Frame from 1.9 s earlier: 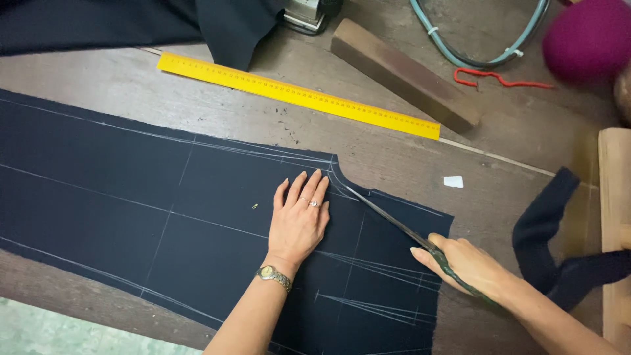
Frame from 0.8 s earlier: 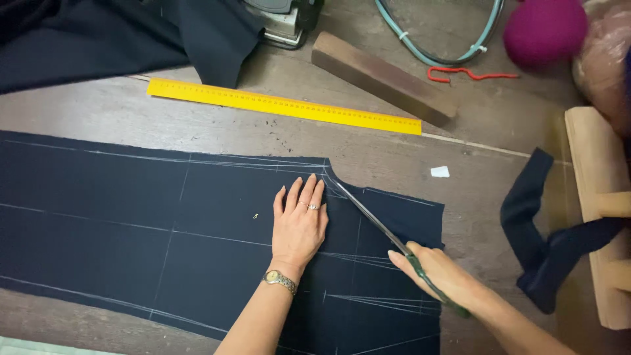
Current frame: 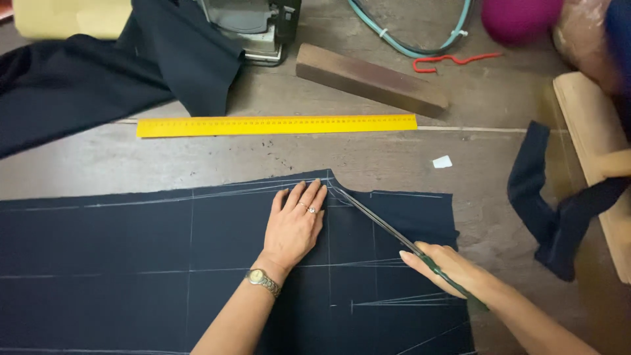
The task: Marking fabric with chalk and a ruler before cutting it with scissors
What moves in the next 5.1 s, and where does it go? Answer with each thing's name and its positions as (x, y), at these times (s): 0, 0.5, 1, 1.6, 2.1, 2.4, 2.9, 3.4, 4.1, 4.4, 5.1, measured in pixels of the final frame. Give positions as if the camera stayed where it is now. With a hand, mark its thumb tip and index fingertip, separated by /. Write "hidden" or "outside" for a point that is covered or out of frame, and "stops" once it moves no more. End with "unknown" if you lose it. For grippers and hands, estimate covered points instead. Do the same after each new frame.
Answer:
green-handled scissors: (414, 249) (410, 253) (408, 256) (393, 257) (386, 259) (391, 258) (433, 217) (420, 177) (412, 172) stops
left hand: (322, 212)/(325, 187) (321, 216)/(330, 193) (321, 217)/(328, 195) (319, 216)/(326, 194) (319, 216)/(326, 195) (319, 216)/(326, 195) (354, 234)/(330, 196) (350, 235)/(336, 207) (329, 234)/(316, 210) stops
right hand: (402, 256)/(424, 270) (400, 261)/(423, 274) (396, 261)/(418, 278) (380, 259)/(402, 279) (372, 258)/(387, 282) (376, 259)/(395, 280) (427, 229)/(446, 233) (423, 188)/(417, 176) (410, 186)/(417, 186) (411, 185)/(423, 186) (413, 184)/(430, 181)

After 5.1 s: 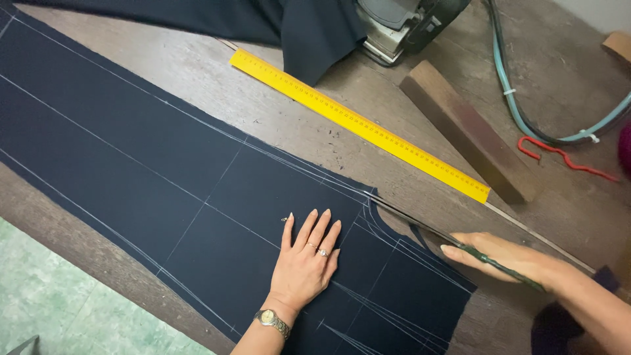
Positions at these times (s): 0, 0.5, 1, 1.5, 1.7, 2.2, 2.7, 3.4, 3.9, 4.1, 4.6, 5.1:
green-handled scissors: (454, 241) (433, 233) (433, 233) (409, 221) (407, 220) (392, 212) (387, 209) (373, 205) (362, 200) (359, 197) (350, 194) (431, 232)
right hand: (445, 253)/(463, 260) (419, 242)/(442, 250) (420, 242)/(447, 251) (395, 230)/(418, 237) (394, 229)/(420, 239) (378, 222)/(402, 230) (373, 217)/(404, 229) (355, 210)/(382, 223) (345, 204)/(374, 214) (342, 203)/(372, 211) (332, 198)/(365, 209) (417, 241)/(440, 261)

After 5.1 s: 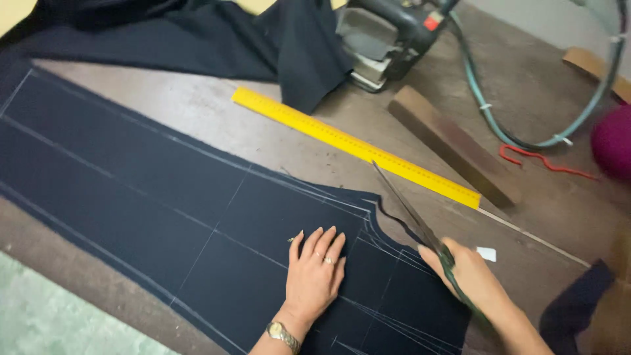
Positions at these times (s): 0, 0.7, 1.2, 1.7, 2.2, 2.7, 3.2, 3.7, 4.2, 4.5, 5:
green-handled scissors: (432, 241) outside outside outside outside (93, 333) (439, 313) (592, 312) outside stops
thin dark fabric strip: (379, 201) (488, 220) (575, 271) (555, 262) stops
left hand: (345, 255)/(345, 232) (505, 229)/(494, 227) (616, 314)/(624, 278) (296, 286)/(295, 256) (189, 304)/(175, 277) (154, 291)/(147, 264) (203, 271)/(203, 249) (336, 256)/(342, 238) (344, 194)/(353, 181) (346, 158)/(348, 134) (349, 158)/(353, 136)
right hand: (419, 250)/(443, 268) outside outside (431, 338)/(440, 346) (319, 310)/(336, 316) (286, 279)/(301, 272) (439, 300)/(459, 300) (524, 318)/(551, 301) (505, 271)/(510, 259) (477, 257)/(485, 250) (486, 271)/(487, 266)

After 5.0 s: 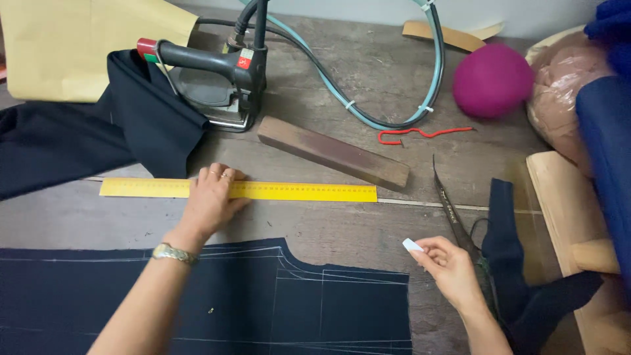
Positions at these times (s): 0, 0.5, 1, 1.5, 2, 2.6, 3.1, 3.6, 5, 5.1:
yellow ruler: (240, 190) (271, 232) (286, 286) (283, 286) (293, 281) stops
white tailor's chalk: (411, 246) (459, 257) (448, 291) (450, 300) (456, 303) (457, 304) (458, 305) (460, 296) (417, 279) (415, 278)
left hand: (248, 201)/(244, 179) (273, 238)/(270, 227) (267, 276)/(261, 258) (152, 272)/(134, 283) (164, 270)/(147, 267) (164, 271)/(148, 265) (165, 271)/(150, 264) (188, 274)/(166, 261) (372, 321)/(385, 294) (373, 322)/(385, 294)
right hand: (412, 254)/(413, 249) (460, 262)/(458, 262) (449, 295)/(449, 294) (449, 300)/(447, 300) (456, 304)/(451, 305) (458, 305)/(454, 306) (459, 304)/(456, 307) (458, 297)/(458, 296) (379, 267)/(380, 270) (406, 271)/(406, 274)

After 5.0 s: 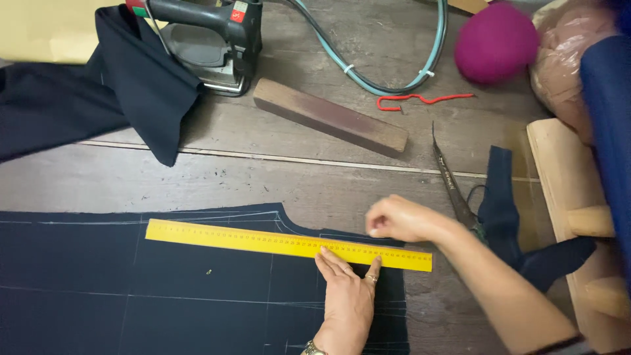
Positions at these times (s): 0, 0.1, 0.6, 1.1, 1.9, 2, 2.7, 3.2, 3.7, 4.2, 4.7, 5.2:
yellow ruler: (289, 246) (289, 246) (282, 243) (287, 250) (188, 289) (225, 294) (300, 310) (302, 309) (302, 310) (300, 310) (232, 353) outside
white tailor's chalk: (412, 245) (409, 244) (383, 253) (341, 283) (295, 309) (339, 255) (349, 229) (327, 232) (340, 238) (342, 261) (407, 245) (398, 261)
left hand: (366, 285)/(380, 261) (367, 285)/(380, 260) (301, 263)/(298, 239) (298, 254)/(296, 248) (175, 245)/(175, 244) (235, 260)/(229, 251) (309, 299)/(292, 274) (309, 298)/(295, 274) (310, 298)/(295, 274) (309, 299)/(293, 276) (225, 334)/(204, 314) outside
right hand: (374, 234)/(376, 237) (402, 238)/(401, 241) (387, 257)/(387, 254) (339, 285)/(344, 284) (305, 306)/(308, 308) (345, 257)/(348, 254) (353, 229)/(356, 229) (326, 234)/(331, 234) (342, 243)/(341, 242) (351, 258)/(354, 259) (408, 247)/(407, 243) (400, 268)/(397, 261)

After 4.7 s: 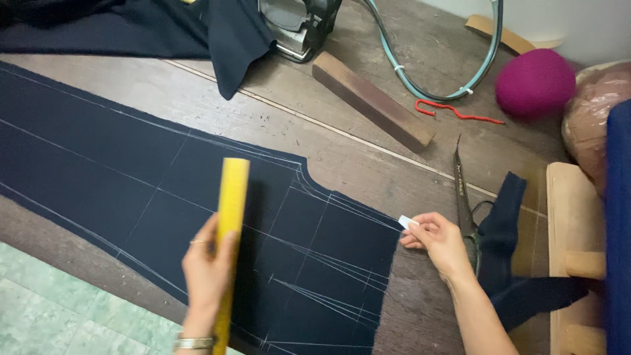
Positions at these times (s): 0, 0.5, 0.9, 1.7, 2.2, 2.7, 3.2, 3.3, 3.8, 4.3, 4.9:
yellow ruler: (228, 258) (159, 271) (204, 284) (248, 282) (274, 316) (205, 294) (228, 140) (193, 146) (253, 242) (297, 259) (298, 257)
white tailor's chalk: (407, 223) (395, 234) (397, 241) (380, 269) (339, 281) (311, 267) (355, 284) (316, 301) (382, 303) (430, 309) (432, 317)
left hand: (230, 235)/(218, 215) (156, 243)/(143, 226) (212, 259)/(201, 239) (279, 263)/(278, 239) (298, 312)/(304, 286) (198, 315)/(212, 277) (223, 210)/(216, 200) (227, 200)/(220, 192) (156, 187)/(161, 188) (175, 207)/(175, 206) (178, 203)/(177, 201)
right hand: (408, 224)/(408, 223) (396, 238)/(394, 234) (397, 245)/(396, 243) (380, 271)/(378, 270) (339, 280)/(338, 281) (310, 268)/(310, 264) (351, 286)/(348, 289) (319, 298)/(316, 300) (381, 308)/(380, 304) (431, 313)/(430, 314) (436, 323)/(437, 322)

